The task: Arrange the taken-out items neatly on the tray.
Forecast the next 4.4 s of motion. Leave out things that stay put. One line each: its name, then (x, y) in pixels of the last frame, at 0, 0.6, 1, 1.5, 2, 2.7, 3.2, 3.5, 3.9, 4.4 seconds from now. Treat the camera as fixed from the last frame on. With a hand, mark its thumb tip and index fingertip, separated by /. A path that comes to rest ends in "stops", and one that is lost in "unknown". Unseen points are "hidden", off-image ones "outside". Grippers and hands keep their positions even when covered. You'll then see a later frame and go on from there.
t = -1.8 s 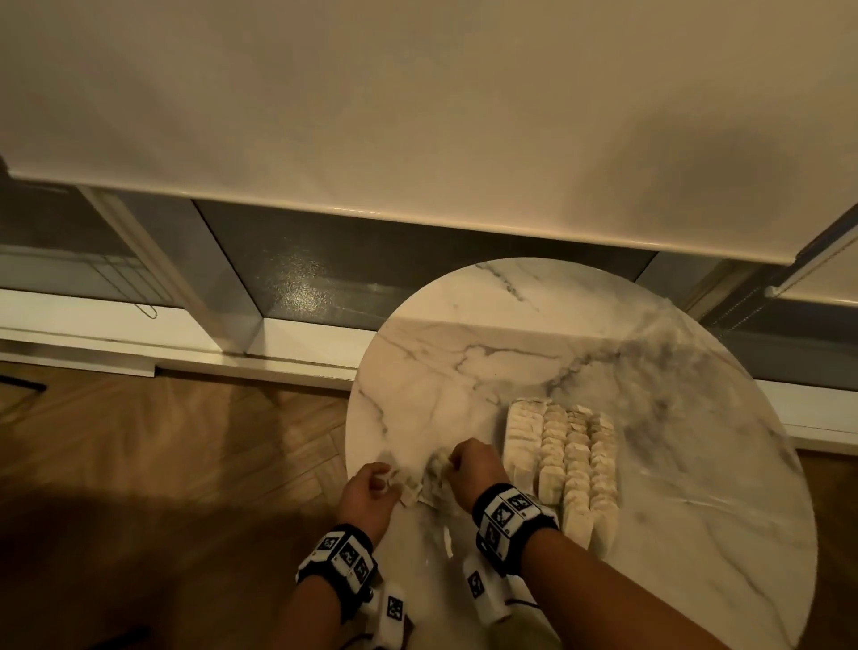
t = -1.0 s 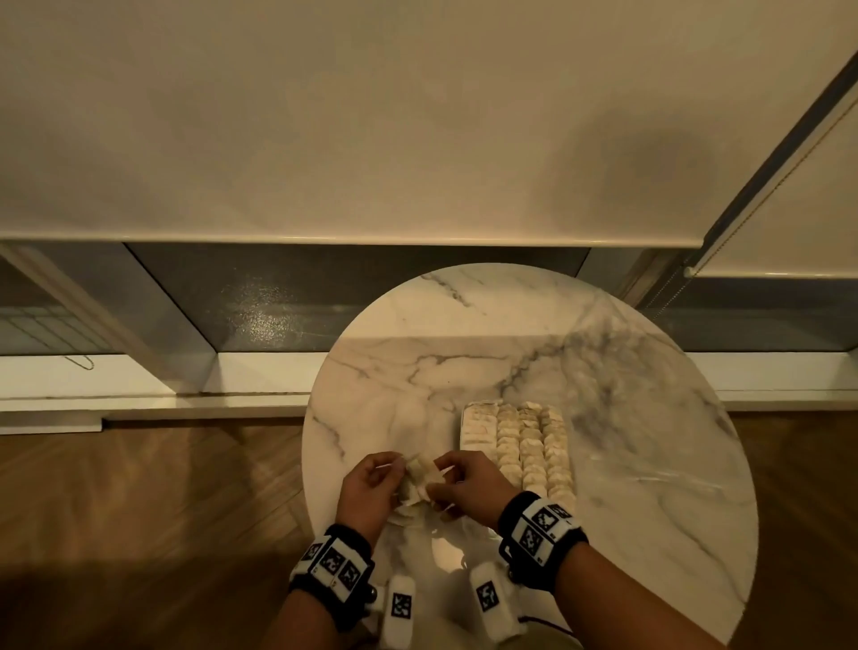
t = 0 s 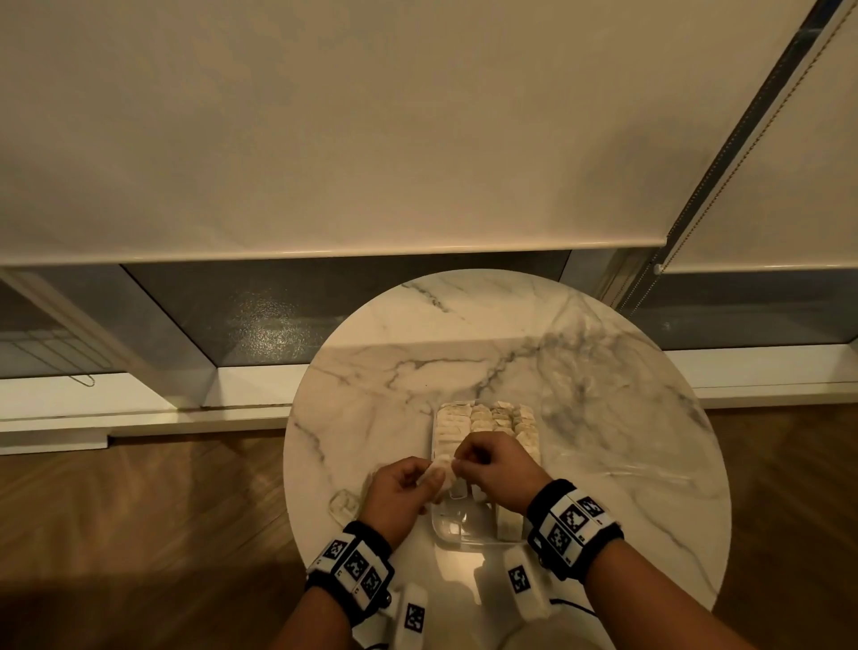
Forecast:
white tea bag: (441, 473) (463, 468) (479, 470) hidden hidden hidden hidden hidden hidden hidden
left hand: (440, 471)/(445, 472) (468, 471)/(474, 481) (480, 483)/(474, 496) (479, 490)/(479, 499) (481, 490)/(473, 485) (511, 517)/(499, 518) (516, 531)/(501, 519) stops
right hand: (453, 465)/(455, 467) (474, 454)/(475, 457) (487, 455)/(489, 459) (506, 514)/(495, 510) (546, 497)/(550, 476) (534, 507)/(546, 488) (539, 505)/(547, 495) (515, 505)/(540, 483) stops

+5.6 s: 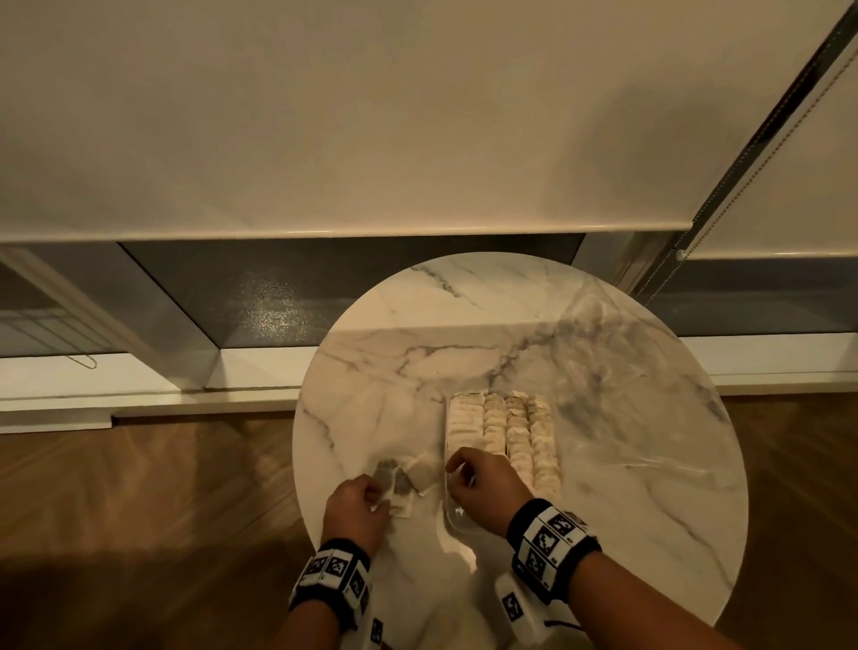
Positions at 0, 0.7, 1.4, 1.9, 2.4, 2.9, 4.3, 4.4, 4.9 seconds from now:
white tea bag: (383, 493) (380, 488) (412, 452) (447, 472) (529, 439) (523, 471) hidden hidden hidden
left hand: (386, 501)/(381, 491) (381, 488)/(378, 490) (408, 465)/(407, 459) (447, 468)/(454, 478) (454, 467)/(457, 459) (528, 483)/(535, 485) (501, 470)/(495, 474) (500, 476)/(493, 476) (536, 519)/(499, 468)
right hand: (455, 482)/(444, 475) (437, 487)/(432, 479) (426, 461)/(428, 464) (452, 464)/(452, 463) (525, 435)/(526, 440) (530, 469)/(532, 468) (546, 508)/(556, 492) (537, 502)/(554, 489) (535, 507)/(557, 488)

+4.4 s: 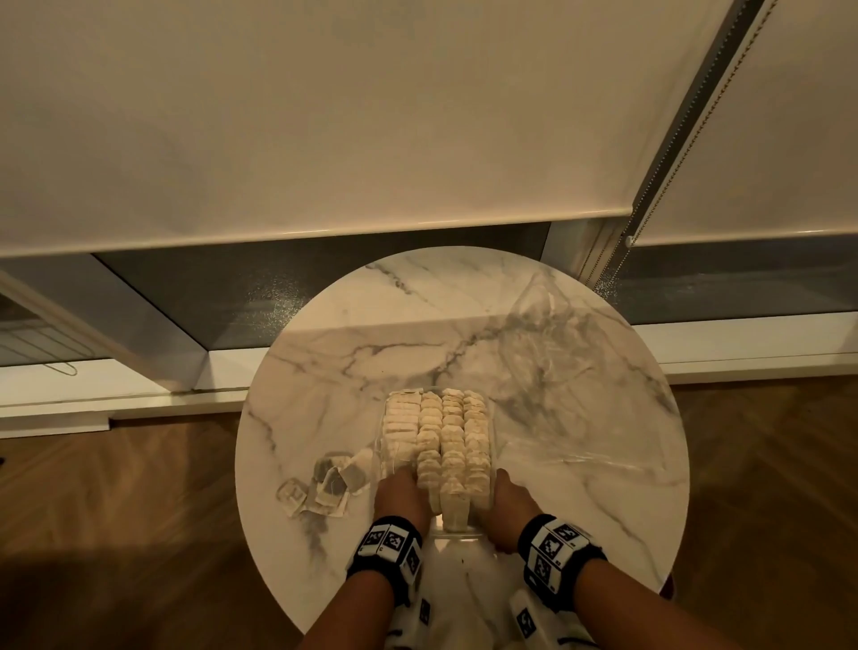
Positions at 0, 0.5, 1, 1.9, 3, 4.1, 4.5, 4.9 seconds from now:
white tea bag: (292, 495) (292, 495) (292, 495) (292, 495) hidden (283, 494) (282, 496) (273, 487)
left hand: (424, 476)/(422, 476) (458, 518)/(429, 467) (460, 508)/(431, 462) (456, 506)/(419, 463) (350, 470)/(341, 451) (291, 502)/(277, 477) (287, 502)/(282, 497) (270, 487)/(270, 486)
right hand: (460, 501)/(484, 487) (463, 505)/(489, 486) (462, 500)/(490, 485) (466, 495)/(492, 485) (461, 502)/(495, 480) (347, 489)/(352, 474) (331, 504)/(335, 494) (319, 492)/(329, 487)

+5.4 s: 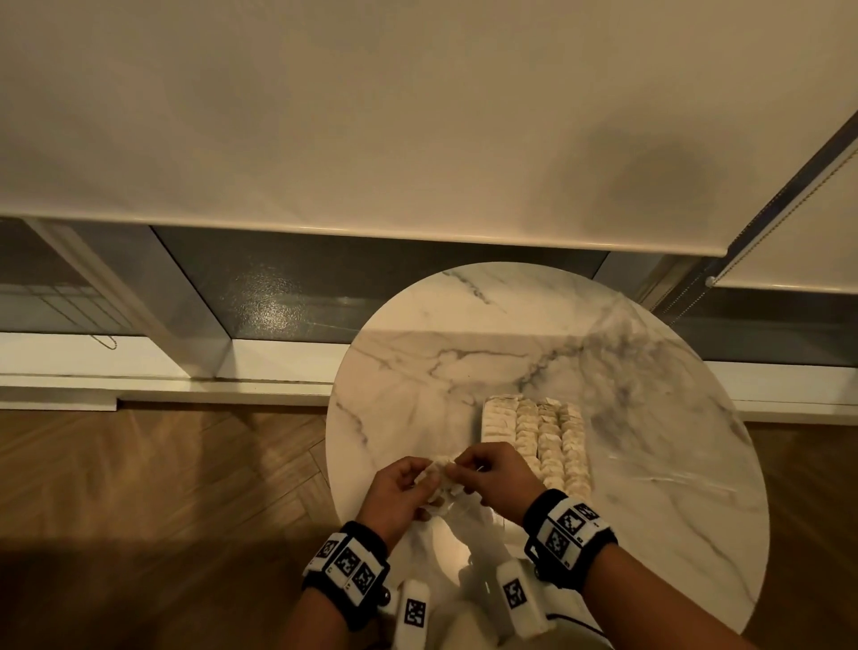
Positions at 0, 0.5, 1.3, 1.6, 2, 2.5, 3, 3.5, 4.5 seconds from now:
white tea bag: (440, 476) (538, 399) (572, 475) (594, 497) hidden hidden hidden hidden hidden
left hand: (436, 472)/(438, 469) (447, 458)/(448, 456) (560, 484)/(564, 488) (586, 499)/(585, 504) (585, 508)/(577, 507) (589, 503)/(577, 491) (582, 503)/(569, 481) (581, 523)/(574, 487) (603, 521)/(593, 523)
right hand: (450, 469)/(453, 477) (528, 408)/(528, 419) (579, 467)/(577, 461) (617, 487)/(618, 478) (618, 496)/(615, 486) (606, 503)/(605, 483) (601, 498)/(599, 486) stops

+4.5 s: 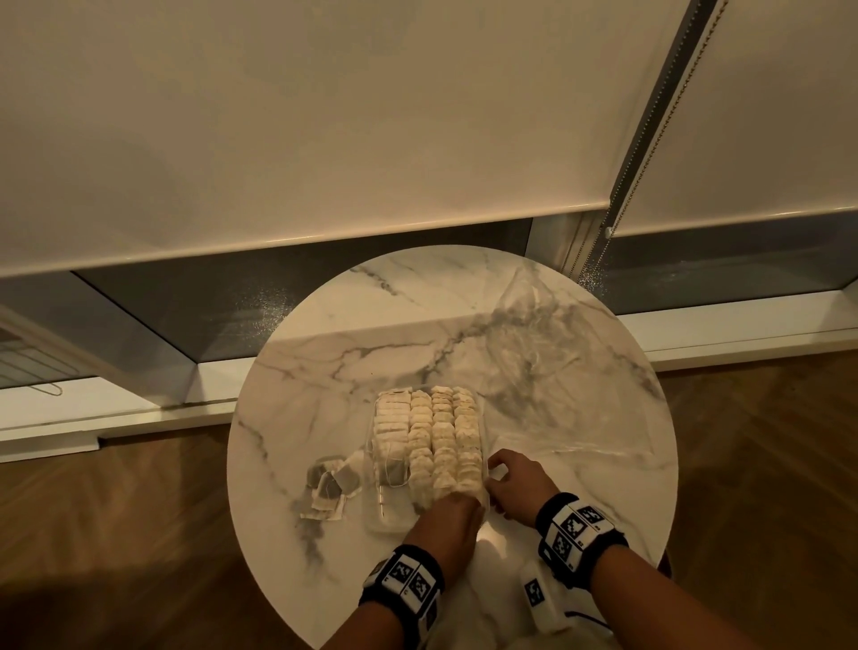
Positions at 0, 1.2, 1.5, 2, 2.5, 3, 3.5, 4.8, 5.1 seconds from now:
white tea bag: (328, 487) (328, 487) (328, 487) (328, 486) (310, 460) (329, 453) (333, 469) (376, 438) (420, 466)
left hand: (481, 505)/(479, 508) (391, 489)/(386, 492) (319, 497)/(317, 503) (324, 483)/(318, 487) (299, 473)/(292, 460) (315, 455)/(325, 451) (317, 461)/(319, 464) (325, 430)/(358, 437) (355, 429)/(380, 432)
right hand: (486, 481)/(484, 473) (482, 493)/(487, 483) (483, 491)/(485, 483) (483, 499)/(489, 480) (466, 463)/(493, 441) (324, 456)/(333, 466) (323, 462)/(333, 451) (388, 451)/(389, 465) (418, 467)/(430, 479)

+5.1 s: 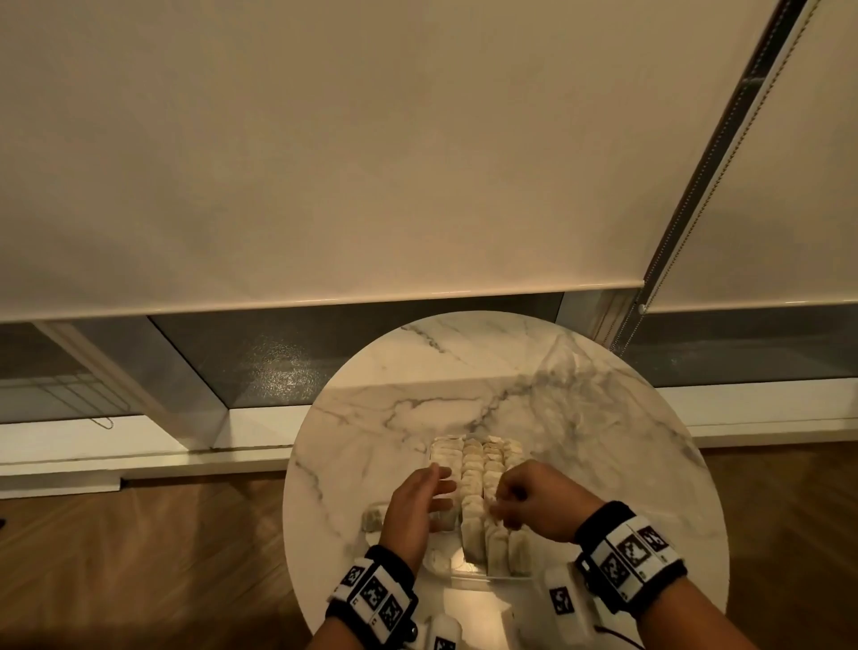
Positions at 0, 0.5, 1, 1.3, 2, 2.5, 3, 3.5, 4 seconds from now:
white tea bag: (488, 509) (470, 507) (474, 540) (486, 536) (474, 542) (465, 543) (465, 535) hidden hidden
left hand: (434, 467)/(454, 472) (468, 514)/(473, 516) (474, 539)/(477, 529) (471, 526)/(478, 526) (475, 537)/(482, 527) (469, 537)/(470, 539) (458, 525)/(458, 521) (473, 545)/(461, 532) (497, 547)/(476, 529)
right hand: (491, 507)/(504, 519) (487, 508)/(493, 514) (488, 543)/(498, 552) (497, 538)/(513, 547) (478, 548)/(505, 556) (469, 541)/(481, 547) (526, 530)/(543, 503) (525, 547)/(536, 523) (517, 554)/(530, 525)

